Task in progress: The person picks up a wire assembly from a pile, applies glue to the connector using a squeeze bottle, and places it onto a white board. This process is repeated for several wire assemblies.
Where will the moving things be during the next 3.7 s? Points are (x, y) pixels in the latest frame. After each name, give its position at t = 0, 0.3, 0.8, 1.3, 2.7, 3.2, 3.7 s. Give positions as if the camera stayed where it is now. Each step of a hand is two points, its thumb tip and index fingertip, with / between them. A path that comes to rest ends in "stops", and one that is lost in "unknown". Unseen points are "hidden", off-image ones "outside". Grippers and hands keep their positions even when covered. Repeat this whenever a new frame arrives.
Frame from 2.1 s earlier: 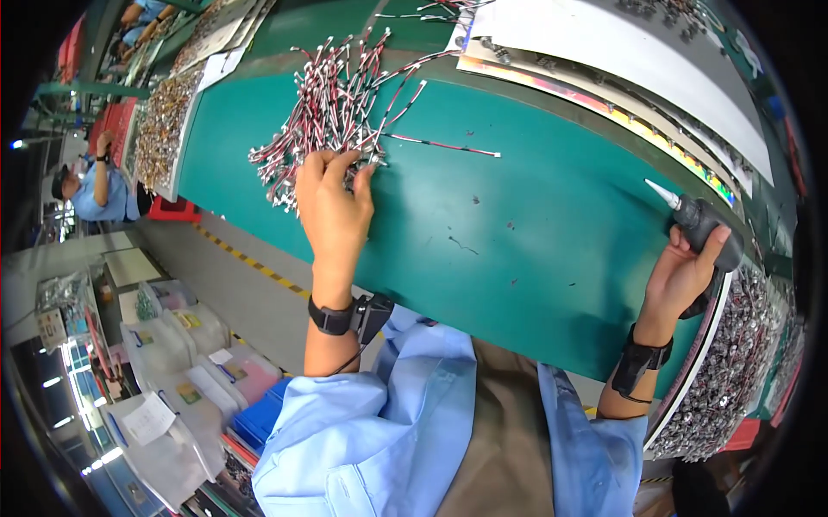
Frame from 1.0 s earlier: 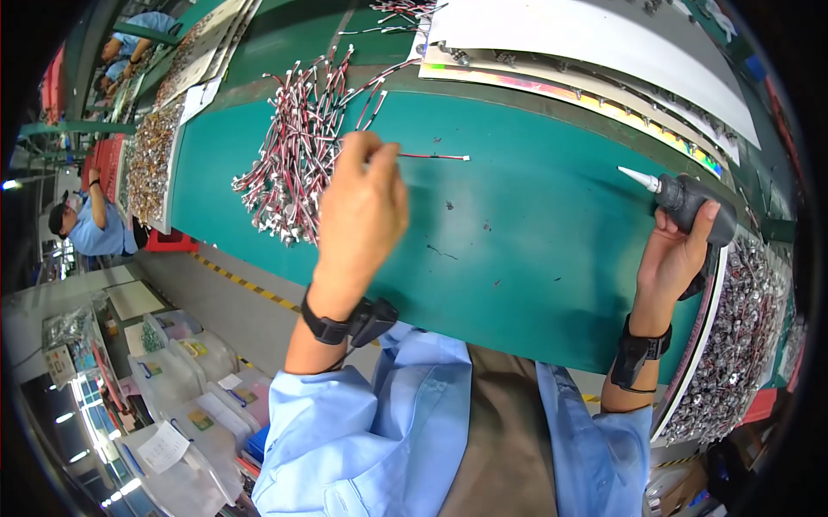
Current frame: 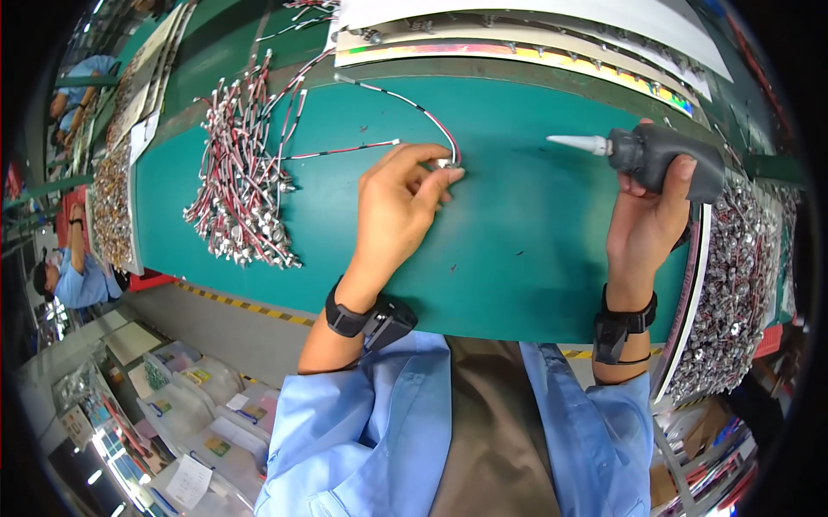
dark squeeze glue bottle: (657, 158) (640, 199) (620, 212) (618, 210) (620, 206) (662, 166) (697, 174)
red and white wire assembly: (415, 106) (432, 119) (427, 130) (428, 130) hidden (399, 138) hidden
left hand: (450, 179)/(443, 159) (472, 187)/(469, 167) (472, 193)/(470, 176) (472, 195)/(470, 175) unknown
right hand: (690, 166)/(667, 130) (660, 221)/(662, 150) (600, 248)/(644, 161) (598, 246)/(634, 162) (607, 236)/(644, 158) (663, 164)/(675, 141) (701, 174)/(697, 154)

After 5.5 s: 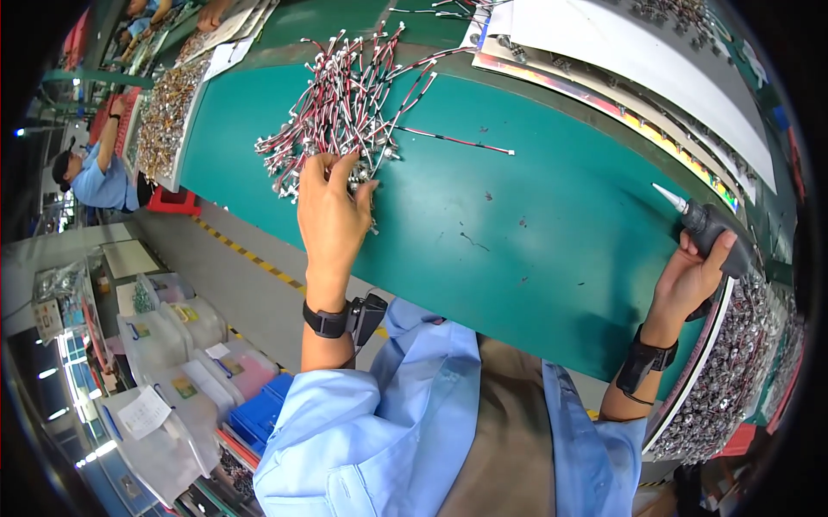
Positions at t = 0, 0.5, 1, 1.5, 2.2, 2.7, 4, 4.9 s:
dark squeeze glue bottle: (712, 234) (715, 237) (719, 250) (700, 264) (694, 261) (696, 263) (703, 252) (694, 270)
red and white wire assembly: hidden hidden (575, 106) (584, 130) stops
left hand: (368, 182)/(358, 166) (371, 164)/(365, 151) (580, 184)/(580, 166) (584, 209)/(587, 194) (586, 216)/(589, 201) stops
right hand: (734, 239)/(722, 222) (734, 244)/(723, 224) (735, 263)/(727, 229) (706, 282)/(714, 232) (696, 278)/(710, 231) (699, 279)/(713, 235) (706, 259)/(717, 229) (684, 290)/(716, 239)

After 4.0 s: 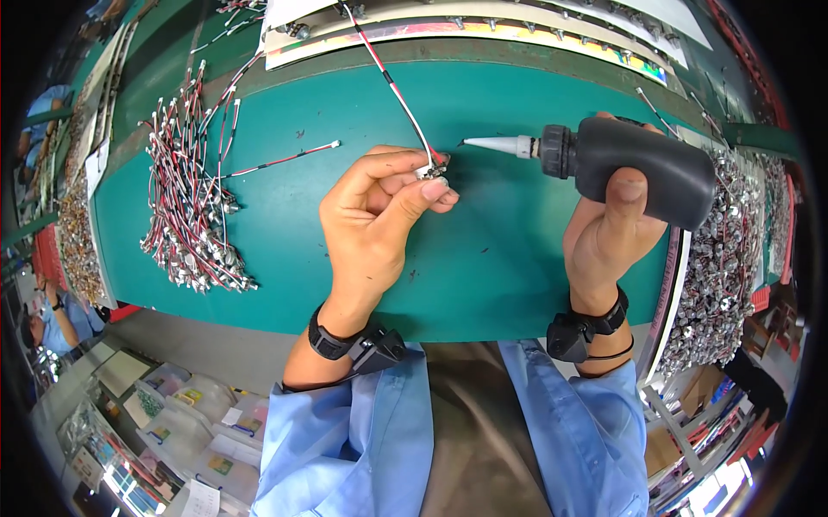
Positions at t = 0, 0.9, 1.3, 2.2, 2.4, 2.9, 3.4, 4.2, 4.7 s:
dark squeeze glue bottle: (630, 167) (619, 206) (618, 210) (673, 141) (678, 152) (633, 191) (627, 203) (641, 205) (627, 224)
red and white wire assembly: (389, 80) (393, 81) (395, 83) (368, 76) (376, 78) (385, 79) (387, 78) (381, 77) (391, 79)
left hand: (433, 184)/(428, 163) (437, 188)/(430, 164) (438, 188)/(430, 166) (415, 186)/(408, 161) (415, 184)/(410, 157) (426, 190)/(417, 167) (429, 192)/(420, 169) (421, 188)/(413, 165) (430, 195)/(420, 168)
right hand: (636, 183)/(645, 122) (605, 253)/(646, 139) (599, 262)/(646, 142) (703, 152)/(675, 115) (712, 162)/(678, 116) (632, 220)/(643, 125) (592, 231)/(653, 136) (652, 246)/(661, 132) (581, 289)/(659, 155)

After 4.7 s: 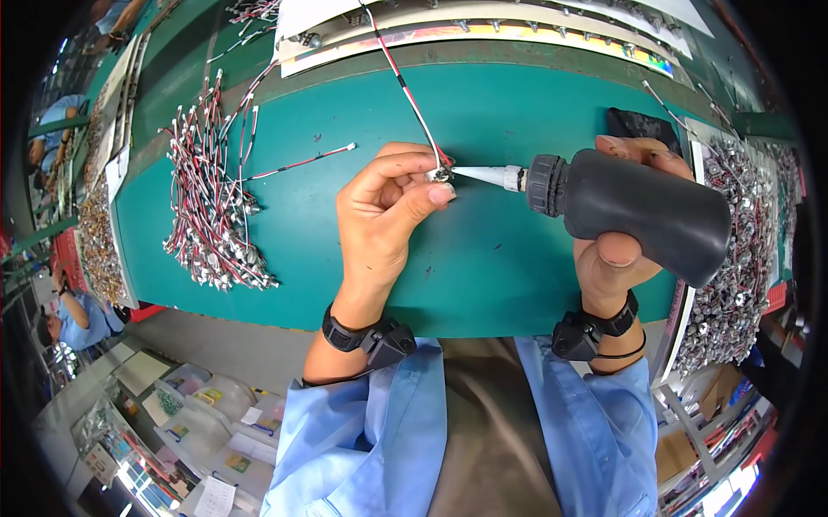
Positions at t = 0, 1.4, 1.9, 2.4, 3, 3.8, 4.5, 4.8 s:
dark squeeze glue bottle: (630, 209) (632, 200) (631, 206) (633, 177) (687, 134) (703, 145) (706, 150) (707, 152)
right hand: (587, 274)/(660, 142) (612, 249)/(651, 129) (604, 258)/(657, 136) (614, 204)/(655, 125) (720, 148)/(696, 115) (723, 156)/(705, 135) (728, 168)/(706, 134) (728, 169)/(708, 134)

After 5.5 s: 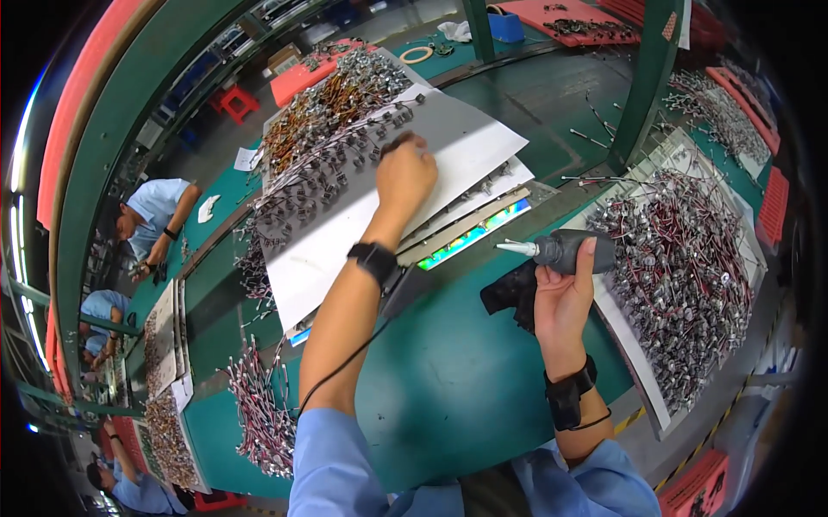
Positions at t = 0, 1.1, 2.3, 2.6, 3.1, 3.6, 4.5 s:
dark squeeze glue bottle: (571, 252) (599, 241) (460, 309) (439, 340) (385, 439) (442, 366) (485, 337)
black cloth: (516, 293) (516, 293) (427, 354) (398, 362) (425, 358) (422, 378) (547, 285)
left hand: (428, 152)/(421, 145) (476, 246)/(472, 246) (396, 365)/(399, 358) (382, 370)/(388, 364) (381, 386)/(377, 370) (356, 362)/(361, 347) (375, 372)/(382, 359)
right hand: (594, 244)/(571, 240) (625, 238)/(604, 229) (449, 313)/(459, 283) (410, 373)/(424, 331) (387, 421)/(382, 418) (437, 361)/(442, 352) (444, 354)/(489, 313)

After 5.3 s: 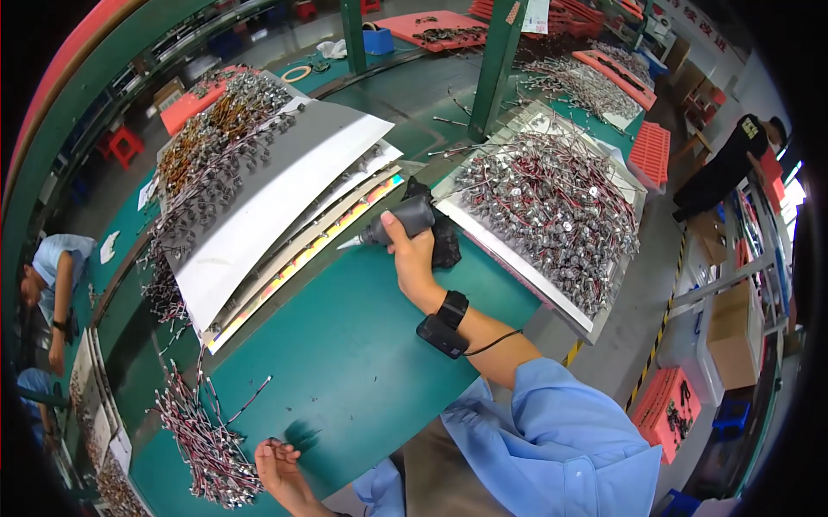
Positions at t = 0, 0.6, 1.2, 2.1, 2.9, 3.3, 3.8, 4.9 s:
dark squeeze glue bottle: (400, 222) (373, 247) (371, 248) (371, 252) (344, 266) (327, 321) (328, 327) (327, 331)
red and white wire assembly: hidden hidden hidden (223, 442) (205, 364) (236, 362) (248, 350) (253, 350)
left hand: (263, 450)/(265, 441) (260, 448)/(257, 445) (247, 444)/(239, 449) (214, 453)/(219, 451) (243, 397)/(238, 387) (283, 385)/(274, 374) (294, 389)/(284, 377) (295, 388)/(287, 378)
right hand: (385, 219)/(389, 223) (376, 230)/(364, 235) (376, 227)/(363, 238) (371, 232)/(368, 244) (355, 249)/(333, 236) (328, 338)/(317, 279) (326, 348)/(320, 285) (325, 351)/(320, 287)

